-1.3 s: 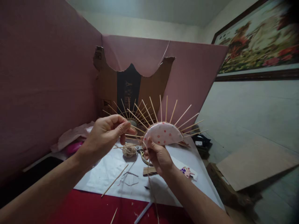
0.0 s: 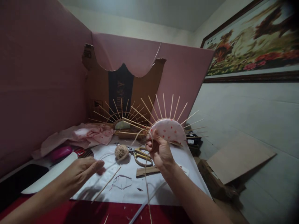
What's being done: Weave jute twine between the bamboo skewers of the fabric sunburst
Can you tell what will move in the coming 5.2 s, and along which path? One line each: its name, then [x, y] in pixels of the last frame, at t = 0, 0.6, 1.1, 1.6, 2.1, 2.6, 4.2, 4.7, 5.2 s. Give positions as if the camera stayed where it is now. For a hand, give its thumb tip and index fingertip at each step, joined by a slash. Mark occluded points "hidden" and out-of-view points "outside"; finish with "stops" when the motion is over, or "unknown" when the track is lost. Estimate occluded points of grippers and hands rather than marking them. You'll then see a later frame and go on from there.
pink dotted fabric sunburst with bamboo skewers: [167, 131] [160, 133] [159, 134] [157, 134] [158, 133] [158, 133] [158, 137] [157, 137] [159, 135]
strand of jute twine: [105, 157] [139, 137] [139, 138] [123, 133] [121, 129] [115, 132] [146, 147] [149, 146] [140, 147]
left hand: [105, 159]/[104, 173] [143, 138]/[141, 147] [142, 137]/[139, 143] [122, 133]/[120, 135] [119, 128]/[117, 130] [115, 133]/[115, 136] [150, 155]/[156, 157] [154, 154]/[159, 155] [136, 156]/[140, 153]
right hand: [154, 130]/[152, 132] [144, 135]/[142, 140] [143, 136]/[142, 139] [144, 137]/[143, 141] [146, 137]/[141, 138] [146, 136]/[142, 138] [139, 144]/[137, 141] [140, 141]/[139, 142] [145, 136]/[141, 135]

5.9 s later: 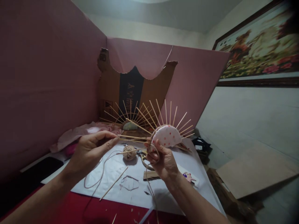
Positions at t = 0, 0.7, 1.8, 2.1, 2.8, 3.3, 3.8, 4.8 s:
pink dotted fabric sunburst with bamboo skewers: [166, 136] [164, 137] [166, 132] [168, 129] [168, 129] [166, 130] [166, 130] [172, 130]
strand of jute twine: [122, 138] [128, 137] [151, 135] [154, 135] [152, 137] [152, 135] [144, 131] [147, 129]
left hand: [119, 141]/[119, 140] [129, 140]/[130, 136] [153, 137]/[152, 137] [152, 136]/[154, 133] [154, 136]/[155, 138] [151, 135]/[154, 135] [144, 125]/[136, 132] [142, 129]/[140, 132]
right hand: [155, 140]/[150, 142] [154, 140]/[148, 142] [159, 136]/[158, 147] [166, 133]/[162, 145] [160, 137]/[158, 145] [163, 135]/[158, 146] [159, 137]/[158, 147] [157, 134]/[158, 140]

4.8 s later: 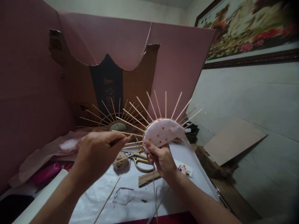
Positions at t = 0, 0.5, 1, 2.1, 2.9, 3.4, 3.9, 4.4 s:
pink dotted fabric sunburst with bamboo skewers: [163, 132] [167, 134] [164, 131] [146, 136] [139, 149] [136, 155] [131, 156] [116, 137]
strand of jute twine: [133, 137] [150, 145] [155, 160] [145, 143] [146, 142] [146, 143] [143, 149] [133, 152]
left hand: [127, 139]/[126, 141] [149, 156]/[156, 154] [156, 169]/[151, 177] [140, 138]/[141, 131] [141, 137]/[135, 127] [140, 132]/[137, 128] [133, 129]/[125, 126] [103, 118]/[95, 119]
right hand: [146, 141]/[149, 145] [150, 138]/[149, 138] [152, 134]/[155, 139] [147, 140]/[147, 144] [146, 145]/[146, 150] [148, 148]/[149, 157] [145, 157]/[139, 147] [132, 157]/[133, 166]

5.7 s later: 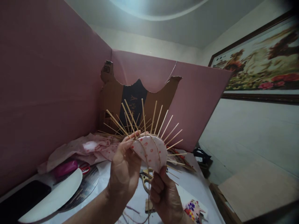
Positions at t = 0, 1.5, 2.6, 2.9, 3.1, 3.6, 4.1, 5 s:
pink dotted fabric sunburst with bamboo skewers: [151, 151] [139, 151] [135, 147] [134, 145] [134, 146] [131, 147] [124, 148] [130, 150]
strand of jute twine: [159, 167] [150, 171] [155, 165] [155, 165] [156, 166] [150, 166] [146, 168] [145, 170]
left hand: [132, 139]/[136, 132] [139, 132]/[134, 130] [137, 133]/[134, 128] [140, 134]/[138, 129] [141, 134]/[138, 130] [139, 134]/[135, 127] [138, 132]/[132, 127] [140, 131]/[133, 126]
right hand: [164, 167]/[163, 182] [154, 172]/[152, 180] [158, 166]/[162, 177] [158, 165]/[162, 176] [158, 165]/[161, 176] [153, 169]/[157, 180] [149, 172]/[153, 181] [148, 173]/[151, 182]

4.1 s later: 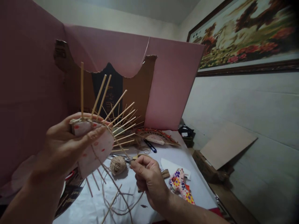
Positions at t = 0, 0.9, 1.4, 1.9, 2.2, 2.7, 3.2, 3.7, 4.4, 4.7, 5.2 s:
pink dotted fabric sunburst with bamboo skewers: [95, 146] [106, 145] [111, 145] [112, 149] [108, 151] [105, 150] [103, 152] [106, 153] [110, 160] [111, 160] [110, 153]
strand of jute twine: [129, 159] [129, 160] [128, 161] [126, 165] [126, 164] [137, 156] [151, 144] [152, 145] [165, 134] [162, 133] [135, 165]
left hand: [108, 125]/[102, 120] [114, 123]/[106, 120] [114, 125]/[109, 121] [118, 128]/[110, 125] [115, 127]/[107, 125] [109, 126]/[104, 124] [111, 130]/[104, 126] [109, 128]/[105, 127] [123, 136]/[115, 134] [124, 138]/[117, 136] [116, 128]/[111, 127]
right hand: [132, 161]/[138, 168] [131, 163]/[136, 169] [131, 163]/[136, 171] [128, 167]/[133, 176] [129, 165]/[134, 175] [139, 156]/[145, 166] [154, 145]/[158, 153] [155, 146]/[157, 154] [170, 133]/[169, 138] [166, 131]/[166, 137] [142, 172]/[139, 181]

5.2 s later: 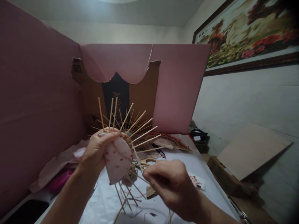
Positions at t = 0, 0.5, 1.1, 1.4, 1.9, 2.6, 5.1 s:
pink dotted fabric sunburst with bamboo skewers: [118, 156] [123, 161] [128, 155] [131, 153] [129, 153] [124, 149] hidden
strand of jute twine: [142, 169] [131, 186] [137, 169] [140, 167] [138, 172] [135, 169] [170, 139]
left hand: [123, 132]/[118, 131] [129, 136]/[125, 132] [125, 135]/[123, 133] [128, 135]/[128, 132] [129, 142]/[130, 129] [124, 137]/[124, 124] unknown
right hand: [149, 177]/[146, 185] [136, 195]/[137, 206] [137, 181]/[135, 177] [141, 179]/[138, 173] [139, 183]/[137, 178] [133, 181]/[135, 170] [175, 145]/[170, 136]

